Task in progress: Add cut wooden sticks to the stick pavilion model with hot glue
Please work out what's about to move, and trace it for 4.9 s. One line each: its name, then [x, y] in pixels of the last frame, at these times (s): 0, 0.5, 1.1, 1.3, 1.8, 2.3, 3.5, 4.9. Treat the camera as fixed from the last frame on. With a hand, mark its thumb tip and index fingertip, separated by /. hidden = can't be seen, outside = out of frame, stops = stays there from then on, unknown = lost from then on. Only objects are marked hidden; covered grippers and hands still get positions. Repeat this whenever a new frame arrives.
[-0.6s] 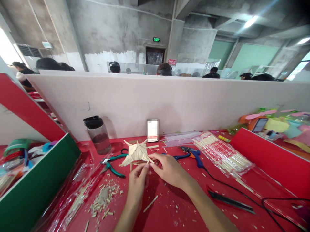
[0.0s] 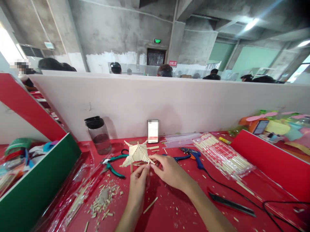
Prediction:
light blue pen: hidden [196, 196] [196, 196] [191, 195] [167, 172] hidden [170, 182] [164, 166]
translucent blue pen cap: hidden [184, 187] [184, 187] [178, 182] [164, 169] hidden [158, 191] [158, 191]
right hand: [153, 165]/[147, 158] [167, 158]/[160, 154] [184, 179]/[184, 180] [185, 191]/[178, 184] [167, 173]/[166, 176] [162, 176]/[162, 178] [173, 186]/[164, 173] [155, 164]/[155, 165]

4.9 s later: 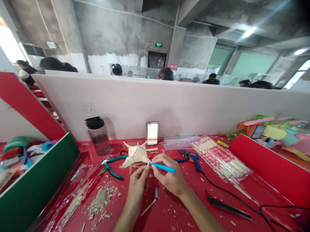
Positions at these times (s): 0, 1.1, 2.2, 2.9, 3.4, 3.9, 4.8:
light blue pen: [163, 168] [163, 167] [162, 167] [181, 157] [168, 172] [166, 184] [168, 190]
translucent blue pen cap: [156, 193] [156, 193] [156, 193] [156, 193] [156, 193] [156, 193] [156, 173]
right hand: [154, 166]/[154, 167] [154, 165]/[153, 167] [154, 166]/[153, 167] [169, 152]/[166, 150] [168, 176]/[164, 179] [171, 188]/[166, 191] [159, 172]/[157, 172]

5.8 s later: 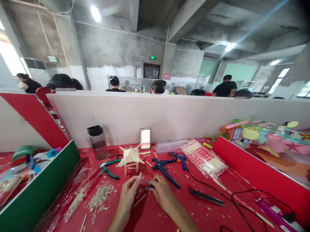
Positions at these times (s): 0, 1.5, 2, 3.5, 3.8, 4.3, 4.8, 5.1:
short wooden stick: [140, 175] [142, 185] [142, 184] [144, 187] [141, 184] stops
light blue pen: [152, 186] [150, 192] hidden [157, 196] [160, 192] [160, 189] [160, 187] [168, 198]
translucent blue pen cap: [147, 182] [144, 191] [145, 190] [149, 193] [150, 187] [153, 185] [156, 183] [156, 188]
left hand: [141, 177]/[143, 180] [145, 188]/[144, 189] [145, 188]/[145, 189] [148, 190]/[147, 195] [144, 186]/[144, 187] [146, 187]/[144, 191] [144, 185]/[144, 189] [143, 185]/[143, 189]
right hand: [152, 188]/[147, 187] [146, 188]/[143, 186] [147, 187]/[143, 185] [148, 193]/[147, 193] [152, 187]/[150, 188] [162, 174]/[166, 185] [156, 184]/[152, 183] [162, 176]/[160, 169]

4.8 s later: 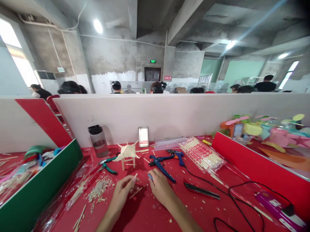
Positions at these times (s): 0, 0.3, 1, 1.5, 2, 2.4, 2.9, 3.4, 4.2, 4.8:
light blue pen: [151, 178] [158, 189] stops
dark blue long-handled cutter: [159, 165] [159, 165] [157, 156] [146, 173] [144, 173] [144, 174] [144, 174] [144, 175] [145, 174] [141, 176]
left hand: [137, 177]/[138, 182] [136, 177]/[138, 182] [134, 175]/[137, 180] [135, 175]/[137, 181] [137, 176]/[138, 183] [137, 176]/[139, 183] [138, 176]/[139, 183] [137, 176]/[138, 184] [135, 179]/[133, 174] [135, 185]/[139, 181]
right hand: [151, 178]/[147, 177] [157, 171]/[156, 164] [158, 161]/[161, 156] [149, 181]/[149, 183] [148, 182]/[147, 183] [148, 182]/[148, 184] [149, 183]/[148, 183] [148, 184]/[148, 183] [151, 183]/[152, 180] [148, 179]/[151, 182]

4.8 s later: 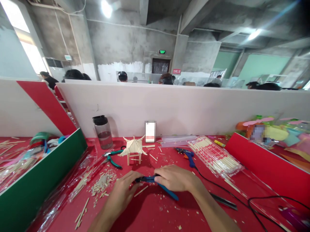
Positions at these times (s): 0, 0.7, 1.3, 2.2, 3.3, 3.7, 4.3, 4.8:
dark blue long-handled cutter: [153, 180] [149, 180] [148, 182] [148, 181] [148, 179] [146, 181] [163, 169] [164, 169]
left hand: [142, 183]/[146, 180] [139, 182]/[142, 178] [139, 183]/[143, 179] [138, 183]/[142, 180] [136, 178]/[139, 179] [134, 178]/[134, 181] [136, 173]/[135, 171] [134, 171]/[134, 169]
right hand: [156, 179]/[158, 181] [153, 177]/[157, 179] [153, 180]/[157, 177] [150, 179]/[158, 177] [147, 180]/[157, 174] [144, 183]/[152, 173] [163, 172]/[167, 164] [163, 171]/[163, 164]

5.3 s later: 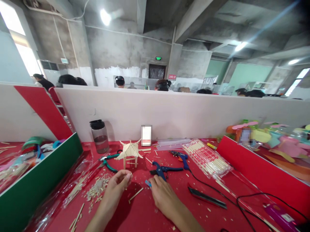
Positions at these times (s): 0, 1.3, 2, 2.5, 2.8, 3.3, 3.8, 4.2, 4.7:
short wooden stick: [130, 174] [134, 176] [135, 176] [138, 179] [141, 178] hidden hidden hidden [130, 171]
light blue pen: [151, 186] hidden [166, 192] [163, 194] [164, 194] [160, 191] [157, 199] stops
translucent blue pen cap: [148, 183] [148, 181] [168, 173] [165, 173] [166, 175] [155, 175] [150, 181] stops
blue hot glue gun: [183, 157] [183, 157] [183, 157] [183, 157] [183, 157] [183, 157] [181, 156] [181, 149] [164, 143]
left hand: [132, 174]/[131, 176] [136, 177]/[134, 180] [136, 176]/[135, 180] [140, 178]/[139, 183] [145, 178]/[142, 182] [147, 181]/[145, 183] [138, 176]/[136, 180] [133, 171]/[132, 175] [133, 169]/[131, 174]
right hand: [158, 190]/[149, 185] [149, 183]/[149, 185] [169, 166]/[168, 179] [166, 166]/[165, 178] [165, 169]/[164, 178] [153, 173]/[153, 164] [182, 158]/[185, 159] [181, 153]/[182, 156] [163, 155]/[162, 155]

